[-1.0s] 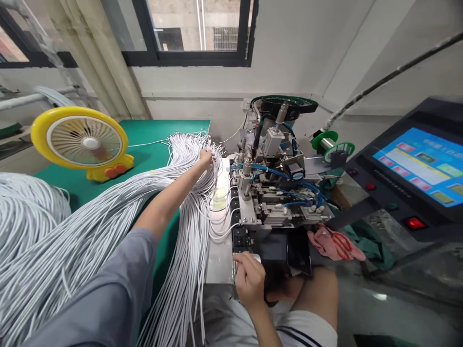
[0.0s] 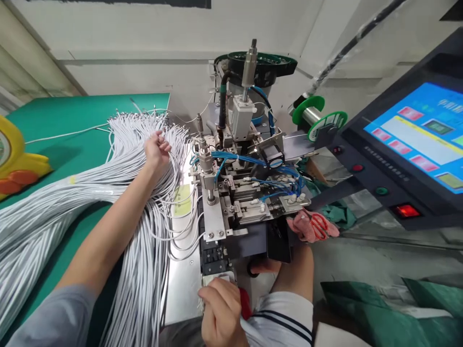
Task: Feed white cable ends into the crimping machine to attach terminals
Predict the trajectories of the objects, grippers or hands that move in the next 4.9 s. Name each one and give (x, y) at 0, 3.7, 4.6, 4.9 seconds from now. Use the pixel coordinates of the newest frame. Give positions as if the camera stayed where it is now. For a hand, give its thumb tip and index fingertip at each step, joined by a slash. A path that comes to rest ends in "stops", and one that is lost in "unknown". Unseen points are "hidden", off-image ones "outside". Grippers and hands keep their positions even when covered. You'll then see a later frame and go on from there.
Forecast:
small bunch of white cables: (163, 145) (150, 155) (185, 187) (187, 190)
left hand: (156, 131)/(160, 131) (149, 156)/(148, 178) (186, 189)/(174, 196) (189, 191)/(174, 197)

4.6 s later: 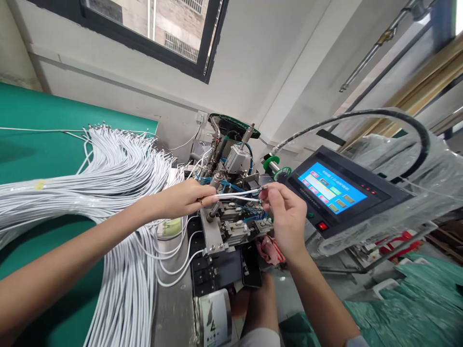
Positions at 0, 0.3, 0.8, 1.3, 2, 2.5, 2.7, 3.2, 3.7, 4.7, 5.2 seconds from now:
small bunch of white cables: (219, 197) (220, 199) (221, 197) (217, 191) (206, 184) (201, 186) (204, 185) (197, 166) (165, 147) (173, 174) (174, 168)
left hand: (216, 199)/(201, 205) (217, 201)/(201, 206) (216, 198)/(202, 205) (216, 192)/(202, 204) (206, 196)/(214, 184) (209, 194)/(216, 190) (210, 191)/(217, 191) (198, 166)/(201, 170) (176, 146)/(172, 152) (178, 188)/(173, 182) (179, 172)/(173, 173)
right hand: (270, 188)/(261, 193) (269, 187)/(261, 200) (273, 189)/(261, 195) (241, 191)/(240, 191) (230, 199)/(234, 191) (209, 182)/(215, 176) (214, 180)/(220, 175) (221, 195)/(220, 193) (182, 280)/(172, 282) (180, 271)/(173, 279) (181, 271)/(174, 278)

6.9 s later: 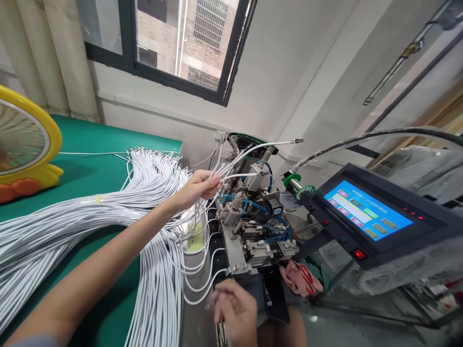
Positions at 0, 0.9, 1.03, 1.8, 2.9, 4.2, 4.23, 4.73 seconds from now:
small bunch of white cables: (216, 176) (233, 203) (233, 203) (226, 201) (171, 154) (168, 148) (170, 150) (206, 180)
left hand: (221, 178)/(216, 191) (231, 206)/(218, 215) (232, 206)/(218, 216) (231, 206)/(221, 216) (174, 144)/(175, 157) (182, 142)/(176, 156) (186, 145)/(178, 156) (225, 194)/(222, 191)
right hand: (225, 285)/(218, 286) (350, 222)/(325, 220) (355, 223)/(327, 219) (337, 219)/(323, 218) (221, 331)/(213, 320) unknown

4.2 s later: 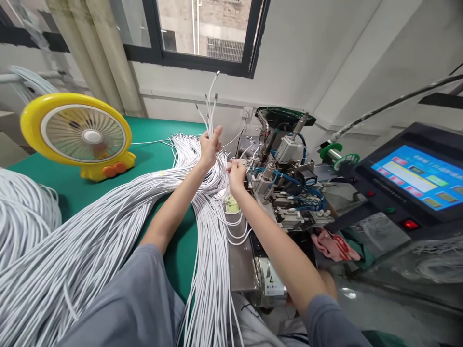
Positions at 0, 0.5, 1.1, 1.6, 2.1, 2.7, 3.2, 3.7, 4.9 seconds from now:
small bunch of white cables: (211, 131) (243, 153) (257, 175) (257, 175) (257, 175) (258, 174) (259, 179) (260, 179) (255, 166)
left hand: (224, 125)/(218, 136) (260, 163)/(257, 162) (261, 186)/(260, 180) (261, 184)/(260, 179) (264, 187)/(261, 187) (272, 184)/(261, 188) (271, 192)/(267, 194) (270, 194)/(268, 195) (270, 176)/(266, 173)
right hand: (235, 159)/(227, 163) (239, 169)/(232, 181) (283, 185)/(279, 188) (283, 184)/(278, 187) (283, 184)/(277, 188) (281, 186)/(280, 195) (279, 189)/(276, 199) (312, 203)/(305, 209) (316, 235)/(314, 228)

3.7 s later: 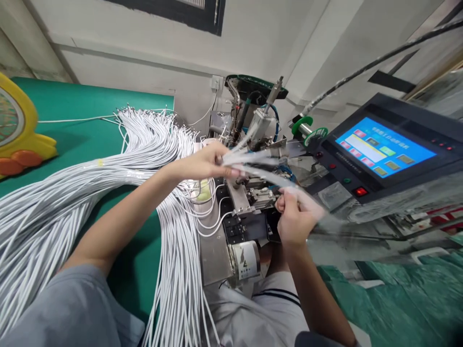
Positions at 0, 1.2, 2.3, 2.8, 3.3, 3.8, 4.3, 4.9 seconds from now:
small bunch of white cables: (226, 160) (219, 144) (158, 99) (145, 93) (188, 133) (203, 148) (198, 144) (182, 130)
left hand: (239, 179)/(237, 181) (239, 155)/(234, 152) (162, 71)/(177, 99) (141, 70)/(158, 96) (197, 122)/(196, 129) (212, 154)/(207, 153) (206, 149)/(201, 146) (196, 135)/(192, 131)
right hand: (286, 183)/(278, 190) (287, 212)/(286, 206) (183, 119)/(187, 122) (173, 109)/(177, 115) (238, 227)/(228, 225) (236, 248)/(228, 248) stops

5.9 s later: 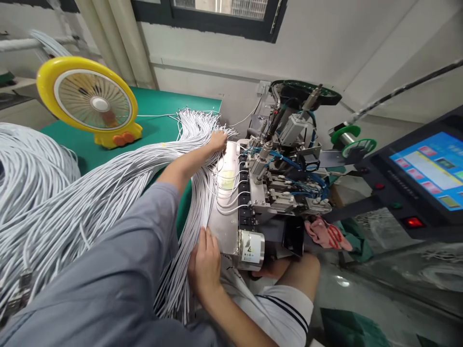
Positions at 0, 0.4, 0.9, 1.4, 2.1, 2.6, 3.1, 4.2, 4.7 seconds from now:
single white cable: hidden hidden hidden hidden hidden (203, 227) (232, 266) (260, 232) (257, 235)
left hand: (229, 141)/(227, 136) (228, 134)/(228, 135) (240, 146)/(233, 147) (232, 141)/(230, 132) (219, 159)/(227, 152) (195, 217)/(202, 215) (269, 257)/(274, 250) (259, 233)/(262, 239) (257, 237)/(257, 242)
right hand: (202, 249)/(201, 228) (201, 246)/(201, 228) (201, 247)/(202, 226) (201, 245)/(201, 227) (193, 253)/(193, 230) (199, 226)/(198, 228) unknown

